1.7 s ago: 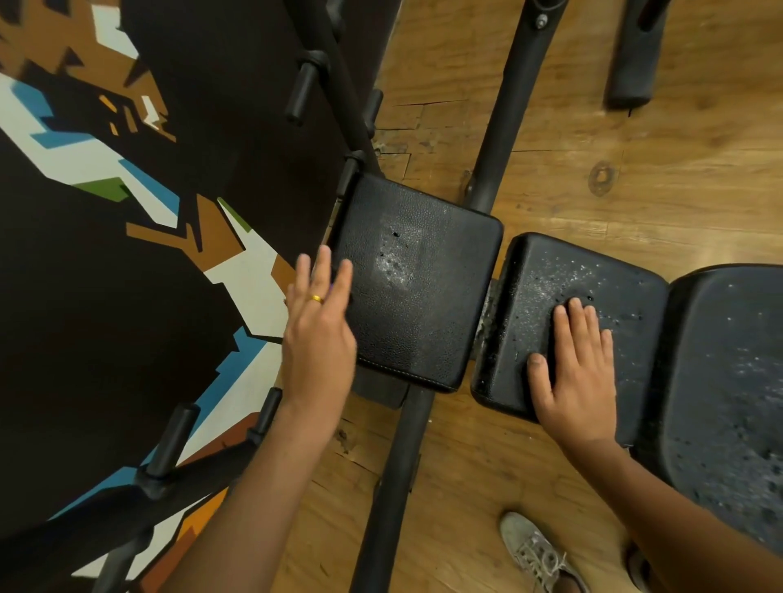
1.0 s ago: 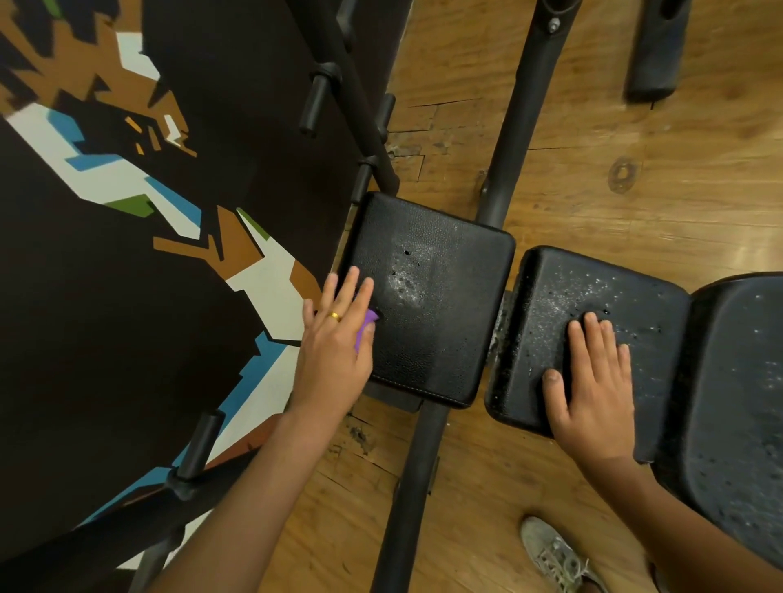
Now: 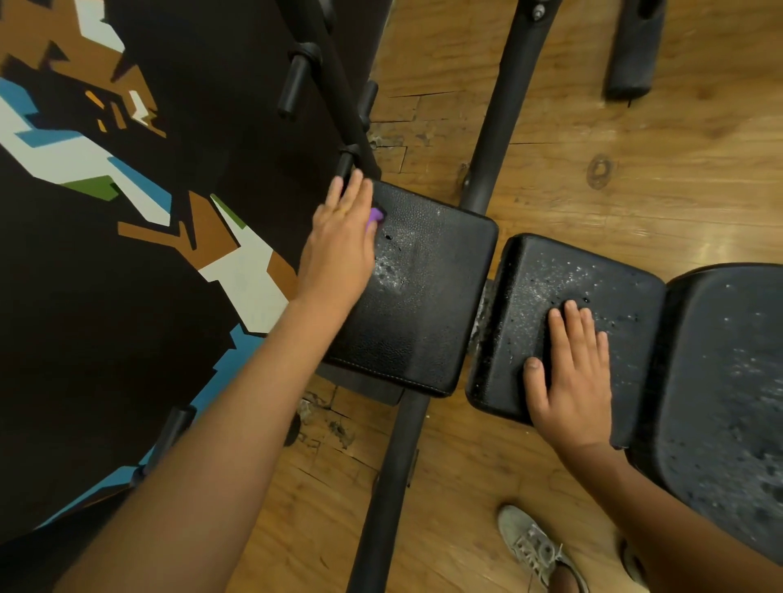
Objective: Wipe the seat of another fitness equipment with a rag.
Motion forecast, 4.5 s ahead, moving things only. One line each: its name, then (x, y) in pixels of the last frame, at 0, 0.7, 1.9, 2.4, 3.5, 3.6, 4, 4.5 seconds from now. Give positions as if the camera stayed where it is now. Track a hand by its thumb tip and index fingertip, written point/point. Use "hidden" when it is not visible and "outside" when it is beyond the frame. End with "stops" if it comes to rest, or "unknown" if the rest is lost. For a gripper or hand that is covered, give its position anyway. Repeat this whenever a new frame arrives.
purple rag with black trim: (374, 216) (414, 230) (359, 301) (374, 309) (370, 277) (371, 236) (376, 290) (376, 230)
left hand: (369, 225)/(365, 182) (414, 229)/(445, 213) (351, 307)/(348, 257) (400, 351)/(396, 284) (359, 293)/(353, 242) (361, 248)/(352, 199) (368, 302)/(362, 254) (369, 231)/(382, 189)

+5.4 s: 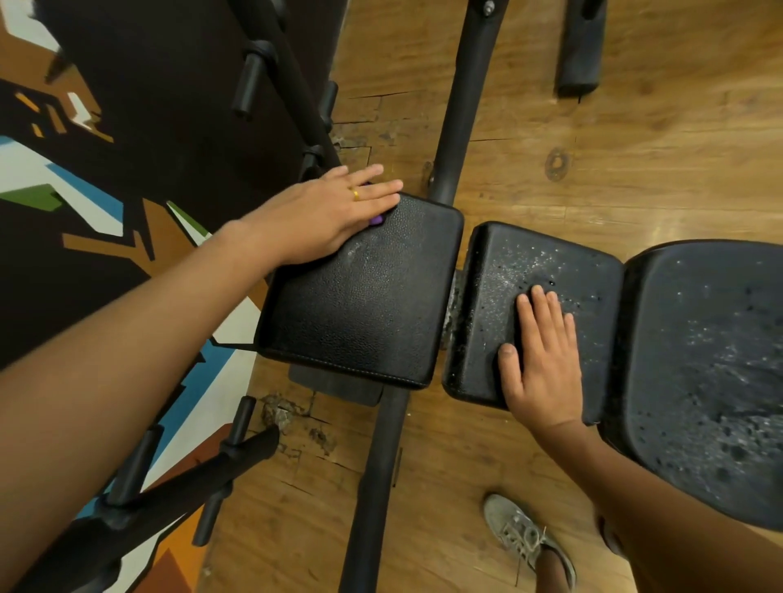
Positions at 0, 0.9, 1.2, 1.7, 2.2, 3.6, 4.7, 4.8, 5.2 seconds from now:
purple rag with black trim: (376, 220) (353, 213) (340, 299) (373, 310) (387, 288) (297, 367) (313, 363) (363, 379) (297, 356)
left hand: (371, 219)/(400, 193) (344, 219)/(345, 179) (320, 312)/(331, 264) (360, 328)/(361, 274) (368, 308)/(368, 250) (304, 371)/(265, 374) (328, 370)/(285, 371) (370, 382)/(328, 382) (304, 362)/(265, 360)
right hand: (510, 340)/(527, 296) (510, 341)/(527, 296) (510, 341)/(527, 296) (510, 341)/(527, 296) (509, 340)/(524, 295) (326, 336)/(283, 296) (330, 331)/(286, 292) stops

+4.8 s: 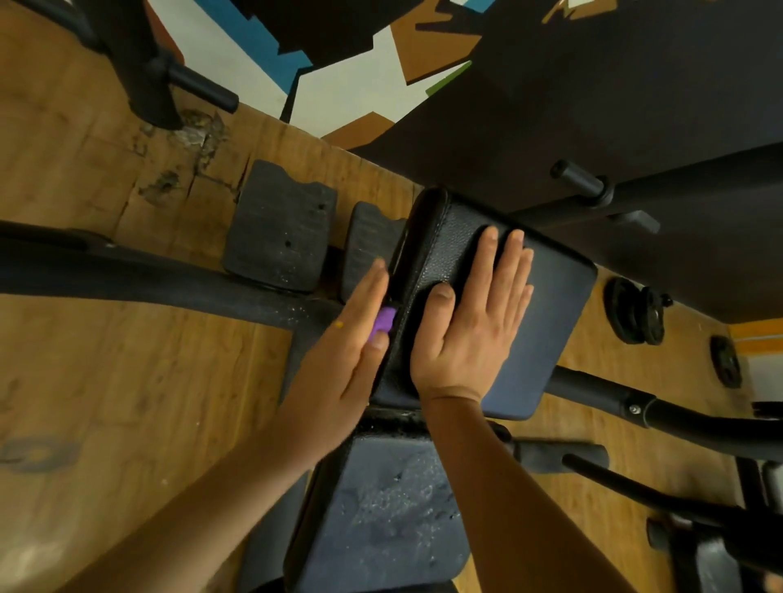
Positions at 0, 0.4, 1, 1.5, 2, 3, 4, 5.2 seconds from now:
purple rag with black trim: (384, 320) (419, 237) (409, 242) (393, 343) (509, 201) (497, 203) (546, 244) (486, 201)
left hand: (382, 331)/(377, 272) (415, 247)/(414, 192) (404, 254)/(402, 201) (392, 341)/(392, 282) (499, 189)/(543, 157) (499, 193)/(525, 185) (553, 235)/(575, 235) (490, 195)/(524, 197)
right hand: (449, 286)/(497, 236) (450, 284)/(497, 235) (451, 285)/(498, 235) (452, 282)/(498, 236) (457, 286)/(497, 238) (534, 278)/(572, 297) stops

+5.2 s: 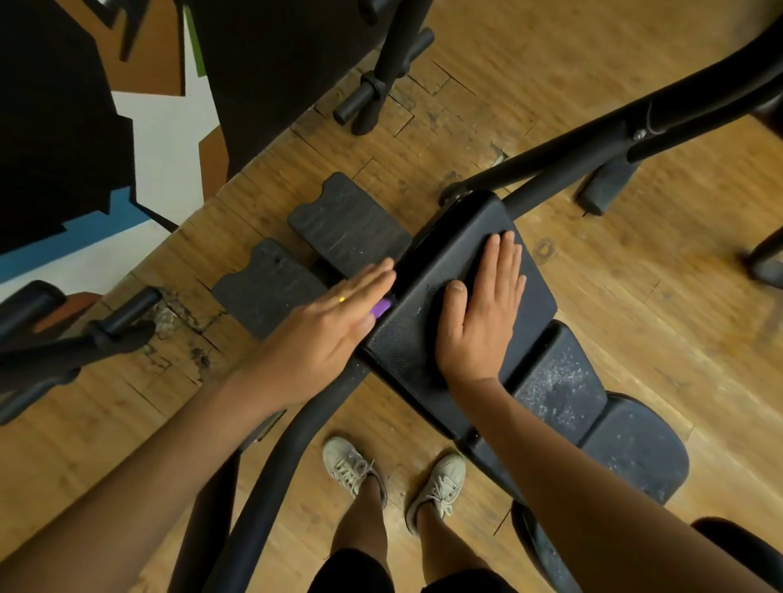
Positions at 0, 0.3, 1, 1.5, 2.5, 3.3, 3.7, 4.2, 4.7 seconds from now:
purple rag with black trim: (380, 307) (402, 284) (429, 250) (455, 208) (597, 348) (546, 392) (543, 357) (500, 387) (507, 371)
left hand: (377, 304)/(394, 257) (389, 286)/(404, 247) (411, 255)/(428, 221) (462, 216)/(476, 173) (582, 349)/(604, 313) (508, 345)/(524, 298) stops
right hand: (463, 277)/(499, 237) (463, 278)/(499, 238) (465, 277)/(499, 239) (465, 278)/(499, 240) (576, 408)/(590, 378) (556, 400)/(571, 379) (535, 377)/(560, 353) (503, 396)/(534, 366) (512, 386)/(544, 363)

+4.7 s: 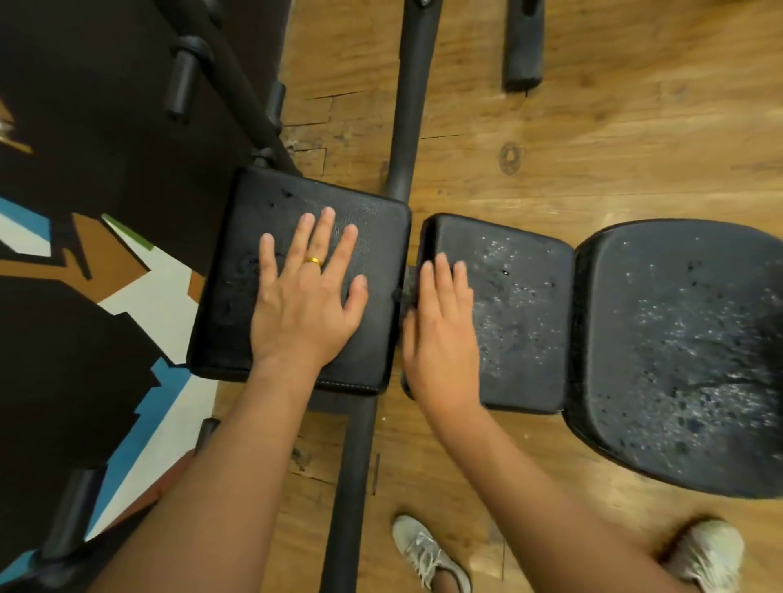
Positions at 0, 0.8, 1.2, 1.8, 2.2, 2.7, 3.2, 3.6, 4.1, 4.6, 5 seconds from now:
purple rag with black trim: (403, 297) (401, 297) (407, 276) (402, 360) (442, 400) (415, 408) (524, 391) (538, 344) (538, 342) (543, 295) (552, 262)
left hand: (354, 275)/(343, 222) (354, 273)/(341, 223) (354, 273)/(342, 224) (354, 273)/(342, 225) (355, 273)/(342, 224) (354, 273)/(341, 225) (354, 272)/(339, 217) (372, 268)/(339, 217) stops
right hand: (419, 307)/(435, 263) (417, 306)/(430, 261) (418, 288)/(431, 247) (415, 368)/(423, 318) (465, 431)/(451, 370) (444, 441)/(432, 374) (533, 418)/(542, 370) (540, 362)/(552, 325) (539, 360)/(548, 319) (545, 315)/(557, 279) (548, 276)/(562, 247)

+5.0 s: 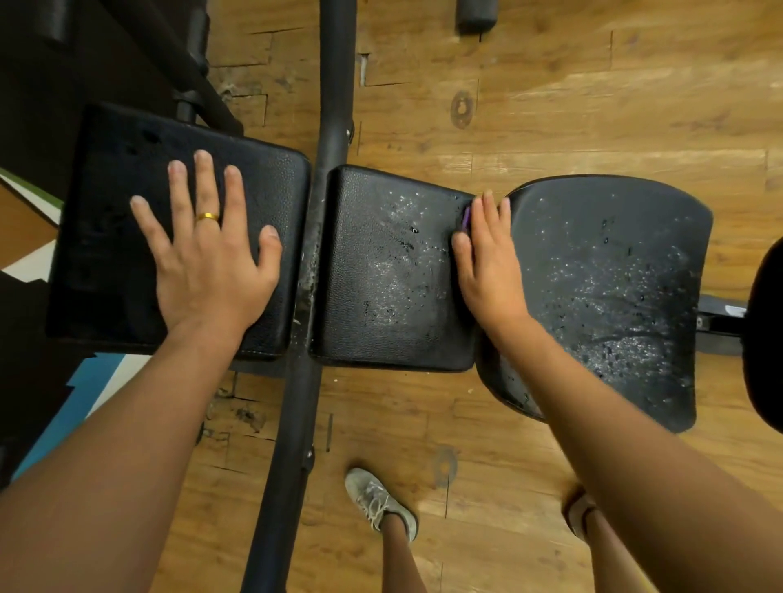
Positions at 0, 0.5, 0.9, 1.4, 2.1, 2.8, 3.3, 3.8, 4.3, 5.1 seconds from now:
purple rag with black trim: (466, 219) (443, 215) (452, 218) (401, 198) (439, 345) (416, 336) (440, 330) (443, 271) (446, 212) hidden
right hand: (460, 234)/(478, 203) (444, 218)/(427, 181) (455, 217)/(432, 182) (408, 201)/(390, 165) (432, 357)/(449, 326) (413, 345)/(429, 310) (445, 346)/(459, 313) (446, 285)/(462, 250) (452, 226)/(464, 187) (456, 242)/(467, 206)

